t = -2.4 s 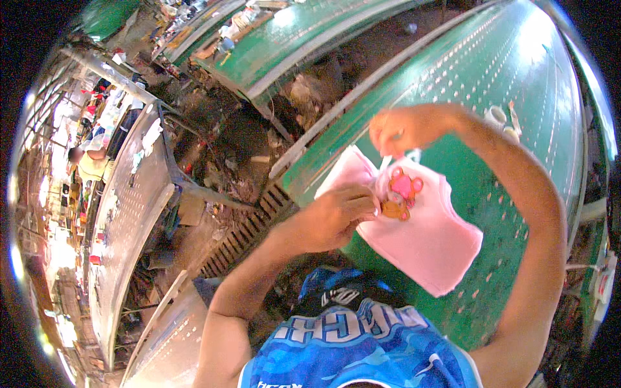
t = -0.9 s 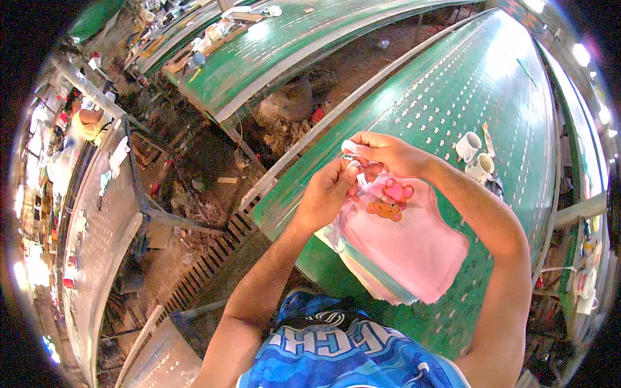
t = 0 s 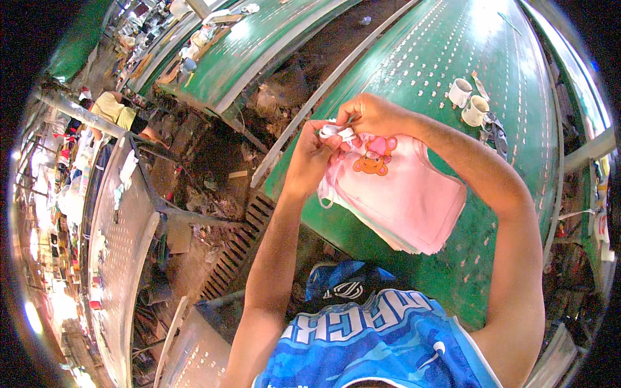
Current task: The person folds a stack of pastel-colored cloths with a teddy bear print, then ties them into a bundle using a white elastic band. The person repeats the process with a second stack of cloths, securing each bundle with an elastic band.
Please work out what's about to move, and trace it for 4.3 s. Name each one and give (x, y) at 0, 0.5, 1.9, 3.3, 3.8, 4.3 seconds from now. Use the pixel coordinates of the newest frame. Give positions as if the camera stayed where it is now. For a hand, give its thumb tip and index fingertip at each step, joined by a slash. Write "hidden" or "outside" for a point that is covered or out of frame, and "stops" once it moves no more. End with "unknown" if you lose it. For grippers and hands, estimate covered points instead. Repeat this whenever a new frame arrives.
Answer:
white elastic band: (336, 136) (336, 135) (342, 141) (335, 154) (335, 159) (341, 177)
left hand: (338, 135)/(333, 125) (330, 129)/(330, 132) (333, 146)/(331, 145) (335, 143)/(324, 148) (334, 138)/(326, 137) (343, 128)/(344, 126)
right hand: (346, 131)/(341, 131) (346, 137)/(330, 121) (341, 131)/(338, 107) (355, 151)/(341, 149) (357, 166)/(344, 163) (366, 189)/(360, 187)

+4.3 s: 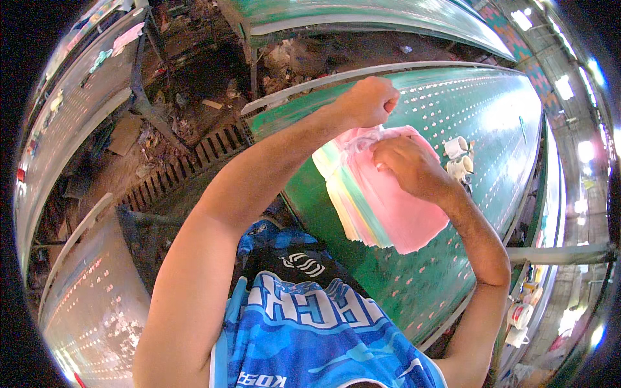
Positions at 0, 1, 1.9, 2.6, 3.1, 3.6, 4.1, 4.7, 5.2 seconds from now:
stack of pastel cloths with teddy bear print: (383, 192) (383, 192) (383, 192) (390, 194) (388, 180) (395, 182) (386, 190) stops
white elastic band: (361, 144) (353, 139) (372, 140) (406, 175) (395, 149) (396, 152) (392, 158) stops
left hand: (382, 109)/(385, 108) (379, 108)/(387, 109) (392, 114)/(397, 112) (401, 149)/(407, 133) (402, 126)/(404, 118) (407, 227)/(427, 198) (400, 277)/(429, 253) (316, 291)/(329, 274) (323, 307)/(333, 283)
right hand: (385, 164)/(381, 160) (345, 175)/(346, 167) (361, 180)/(366, 175) (435, 204)/(450, 197) (427, 193)/(445, 191) (413, 247)/(438, 230) (385, 284)/(402, 272) (356, 297)/(354, 285) (318, 326)/(315, 311)

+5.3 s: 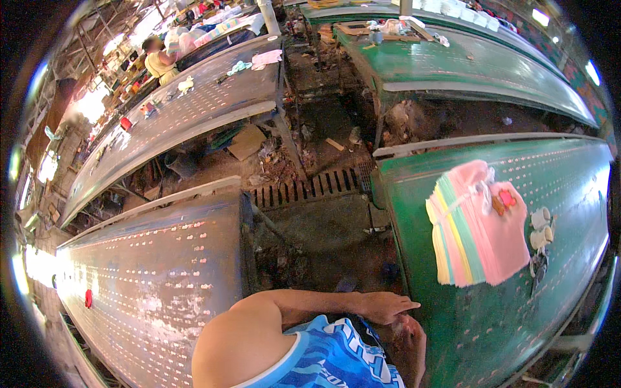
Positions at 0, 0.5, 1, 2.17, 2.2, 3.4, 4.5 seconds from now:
left hand: (404, 323)/(417, 304) (425, 367)/(438, 348) (424, 368)/(440, 354) outside outside outside (594, 280)/(593, 278)
right hand: (403, 321)/(398, 317) (434, 367)/(431, 356) (433, 377)/(432, 367) outside outside outside (599, 292)/(597, 291)

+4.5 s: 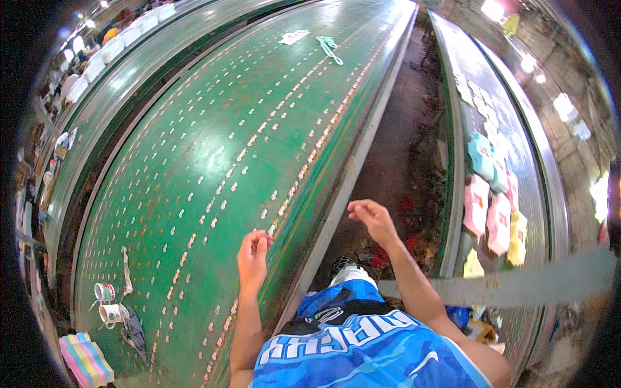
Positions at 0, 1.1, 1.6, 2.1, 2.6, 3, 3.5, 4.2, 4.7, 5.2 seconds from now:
mint green elastic band: (329, 48) (331, 46) (307, 100) (272, 295) outside outside hidden hidden hidden hidden
left hand: (263, 239)/(264, 233) (300, 206)/(297, 208) (291, 219)/(282, 213) (282, 358)/(268, 356) outside unknown
right hand: (357, 207)/(351, 206) (343, 70)/(344, 71) (282, 195)/(278, 199) (285, 381)/outside outside outside unknown

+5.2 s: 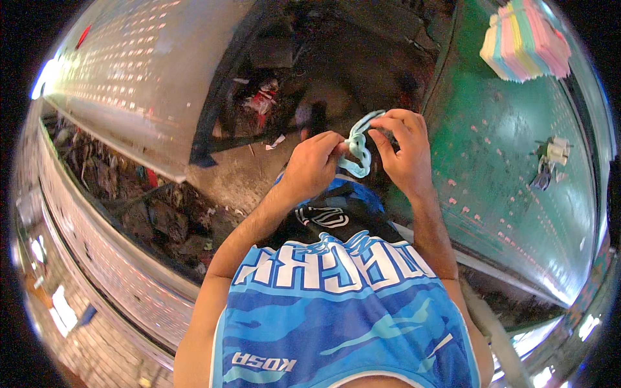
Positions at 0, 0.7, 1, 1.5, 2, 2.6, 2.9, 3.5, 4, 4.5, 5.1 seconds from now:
mint green elastic band: (357, 145) (347, 30) (387, 9) (475, 6) (497, 33) (499, 21) (506, 23) (509, 35) (510, 51) (503, 75) (500, 111)
left hand: (343, 149)/(341, 146) (339, 47)/(344, 42) (378, 20)/(385, 15) (457, 1)/(466, 0) (489, 27)/(493, 31) (494, 17)/(502, 21) (500, 17)/(506, 17) (507, 30)/(506, 34) (506, 45)/(505, 53) (497, 71)/(493, 70) (499, 106)/(498, 108)
right hand: (376, 130)/(380, 122) (363, 41)/(366, 37) (401, 21)/(405, 18) (475, 13)/(480, 10) (501, 41)/(505, 39) (502, 28)/(508, 28) (504, 29)/(509, 30) (505, 32)/(510, 35) (504, 44)/(510, 48) (500, 76)/(510, 76) (494, 117)/(500, 119)

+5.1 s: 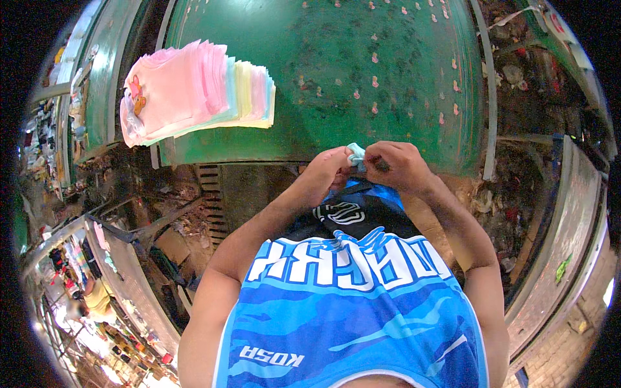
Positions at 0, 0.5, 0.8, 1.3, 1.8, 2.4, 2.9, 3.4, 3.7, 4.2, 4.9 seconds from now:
mint green elastic band: (355, 156) (336, 150) (319, 149) (257, 160) (291, 162) (284, 165) (279, 162) (281, 160) (287, 158) (297, 177) (237, 220)
left hand: (349, 160)/(353, 162) (328, 157)/(328, 170) (309, 157)/(312, 166) (268, 164)/(273, 170) (287, 160)/(290, 160) (267, 162)/(268, 152) (275, 167)/(276, 157) (261, 152)/(267, 149) (255, 158)/(266, 148) (230, 228)/(255, 202) (177, 189)/(177, 185)
right hand: (369, 166)/(367, 157) (350, 168)/(343, 158) (323, 171)/(322, 164) (275, 173)/(264, 165) (299, 179)/(293, 170) (329, 184)/(343, 180) (276, 178)/(284, 164) (285, 163)/(294, 153) (330, 136)/(323, 141) (392, 122)/(384, 92) (309, 272)/(303, 260)

